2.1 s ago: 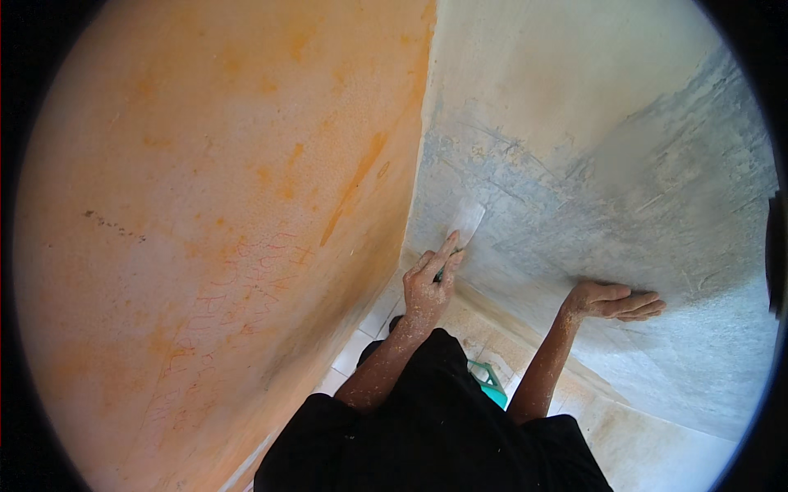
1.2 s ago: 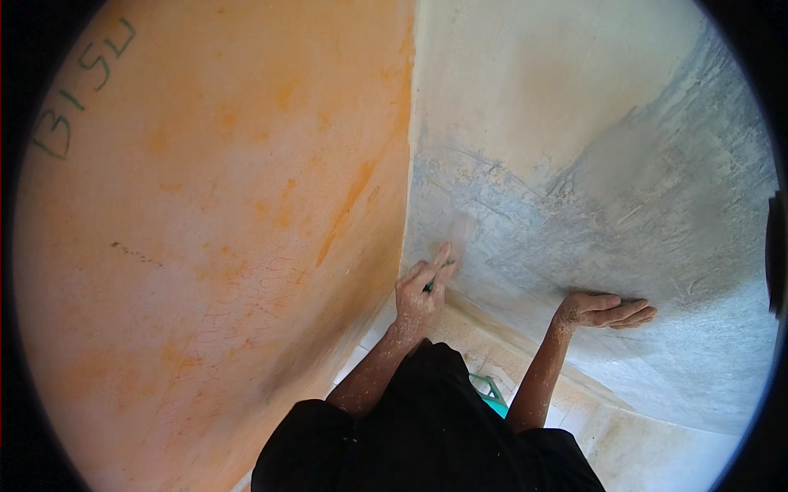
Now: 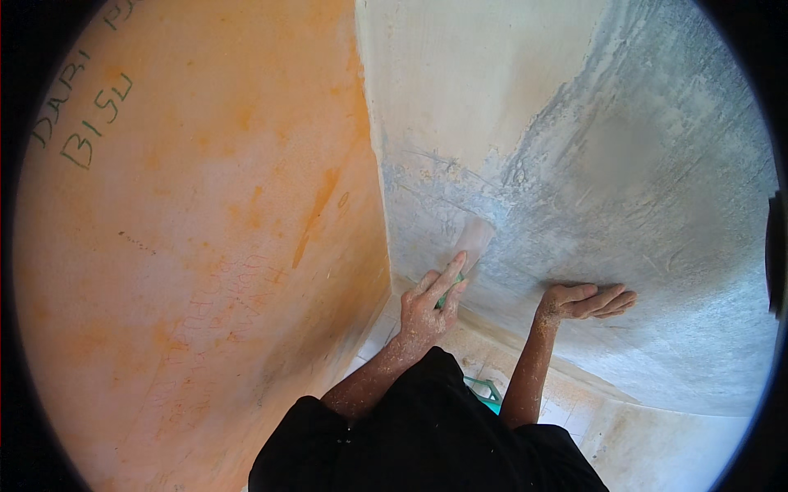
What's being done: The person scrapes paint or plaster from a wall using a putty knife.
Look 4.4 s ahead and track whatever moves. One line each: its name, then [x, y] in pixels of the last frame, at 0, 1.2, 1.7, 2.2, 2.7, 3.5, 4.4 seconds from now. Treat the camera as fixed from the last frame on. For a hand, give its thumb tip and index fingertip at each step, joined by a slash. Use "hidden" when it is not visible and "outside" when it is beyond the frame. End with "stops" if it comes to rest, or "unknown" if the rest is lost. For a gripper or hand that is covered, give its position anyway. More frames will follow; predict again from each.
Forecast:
putty knife with green handle: [464, 260] [481, 260] [488, 229] [484, 263] [490, 260] [492, 234] [476, 255]
left hand: [463, 280]/[463, 249] [478, 284]/[481, 250] [486, 263]/[484, 227] [487, 286]/[483, 255] [489, 284]/[486, 250] [493, 272]/[482, 237] [481, 281]/[476, 247]

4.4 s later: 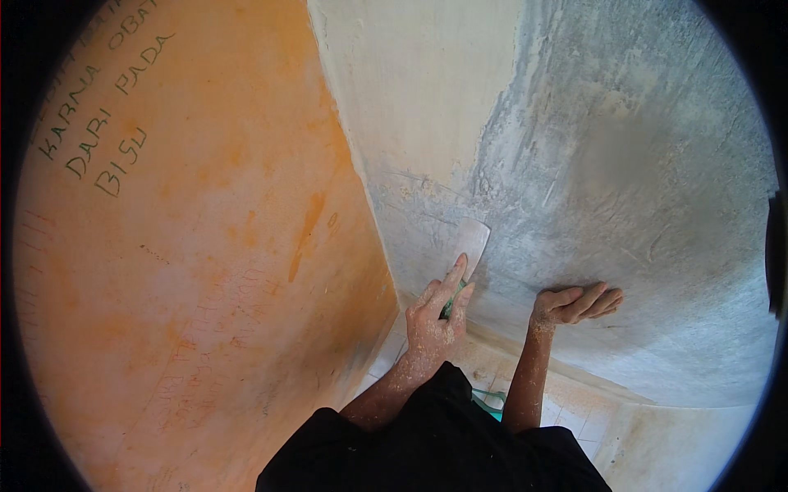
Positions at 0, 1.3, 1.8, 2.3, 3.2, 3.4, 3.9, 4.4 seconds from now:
putty knife with green handle: [462, 266] [469, 243] [461, 263] [453, 261] [450, 254] [464, 228] [458, 265] [454, 265]
left hand: [469, 290]/[461, 258] [473, 273]/[469, 238] [462, 280]/[459, 252] [456, 283]/[452, 252] [456, 280]/[453, 249] [467, 262]/[461, 226] [465, 286]/[459, 253] [459, 288]/[455, 259]

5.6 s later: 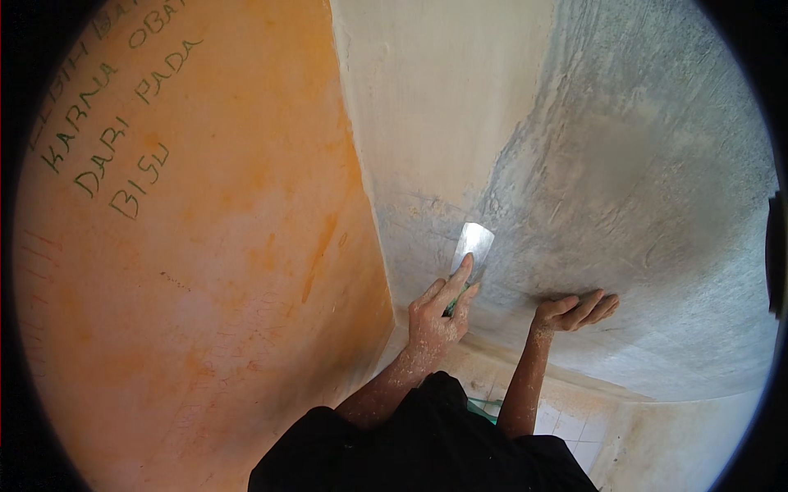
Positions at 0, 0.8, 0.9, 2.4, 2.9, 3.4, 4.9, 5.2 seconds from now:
putty knife with green handle: [467, 264] [464, 258] [463, 272] [471, 270] [458, 277] [454, 276] [441, 277] [442, 277]
left hand: [469, 293]/[465, 260] [466, 290]/[461, 257] [466, 294]/[461, 261] [477, 292]/[472, 256] [464, 296]/[459, 265] [462, 297]/[455, 267] [449, 289]/[441, 261] [448, 292]/[442, 263]

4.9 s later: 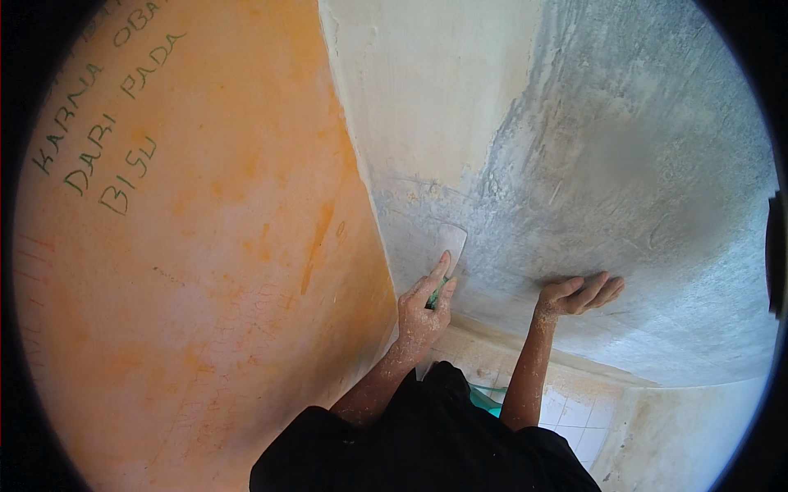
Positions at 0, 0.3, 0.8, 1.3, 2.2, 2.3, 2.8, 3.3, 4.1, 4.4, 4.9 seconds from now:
putty knife with green handle: [445, 262] [445, 262] [447, 257] [444, 262] [451, 252] [450, 260] [450, 256] [434, 258] [436, 258] [432, 265] [440, 226]
left hand: [453, 275]/[445, 246] [452, 277]/[445, 248] [453, 280]/[447, 252] [447, 281]/[438, 251] [448, 272]/[448, 299] [444, 277]/[444, 303] [448, 273]/[447, 301] [431, 273]/[435, 297] [432, 263]/[435, 291] [427, 271]/[429, 297] [433, 253]/[438, 281]

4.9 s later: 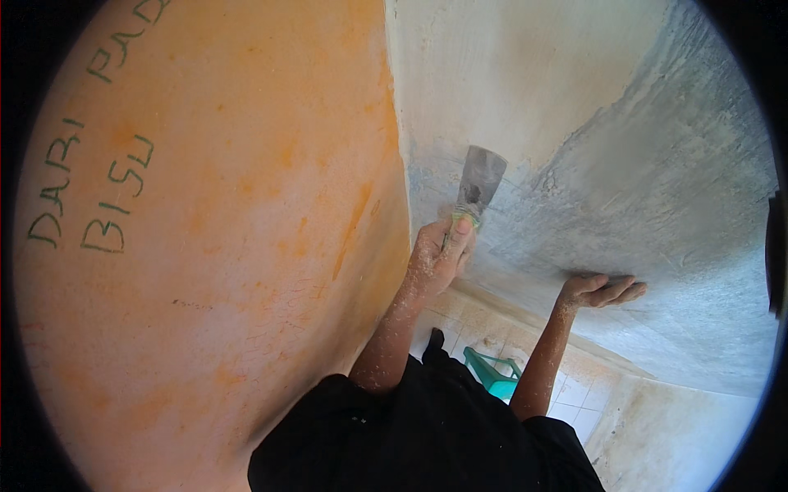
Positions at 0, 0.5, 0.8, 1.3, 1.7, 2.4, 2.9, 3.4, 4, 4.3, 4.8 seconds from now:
putty knife with green handle: [470, 204] [465, 254] [463, 250] [468, 244] [468, 247] [477, 247] [475, 241] [455, 240] [442, 233] [451, 226] [463, 232]
left hand: [463, 233]/[464, 261] [460, 255]/[454, 286] [456, 255]/[451, 291] [456, 251]/[452, 287] [460, 257]/[455, 293] [468, 256]/[470, 297] [466, 250]/[475, 288] [449, 258]/[452, 259] [435, 251]/[442, 257] [446, 248]/[448, 247] [460, 238]/[456, 229]

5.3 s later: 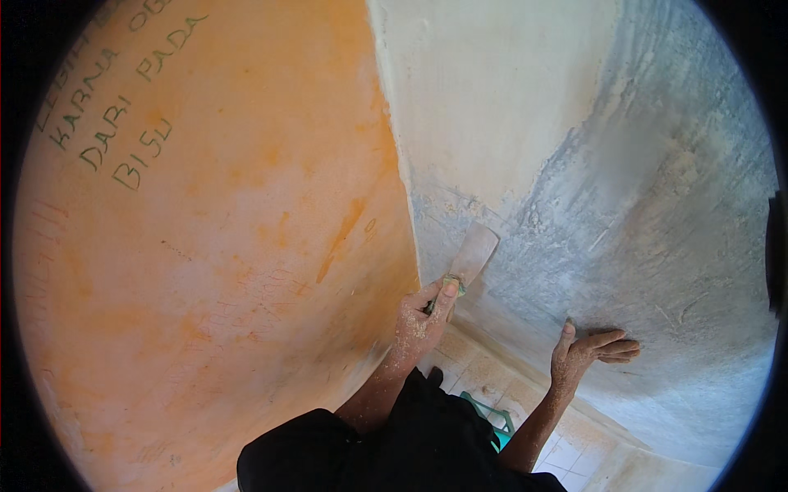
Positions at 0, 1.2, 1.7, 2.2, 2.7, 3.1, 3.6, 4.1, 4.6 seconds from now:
putty knife with green handle: [463, 271] [483, 266] [484, 261] [483, 257] [481, 272] [472, 185] [476, 257] [483, 241] [497, 226]
left hand: [453, 283]/[459, 278] [469, 282]/[478, 280] [471, 276]/[485, 286] [466, 274]/[473, 304] [473, 270]/[484, 276] [458, 220]/[474, 227] [469, 277]/[475, 277] [473, 265]/[473, 259] [482, 258]/[483, 250]

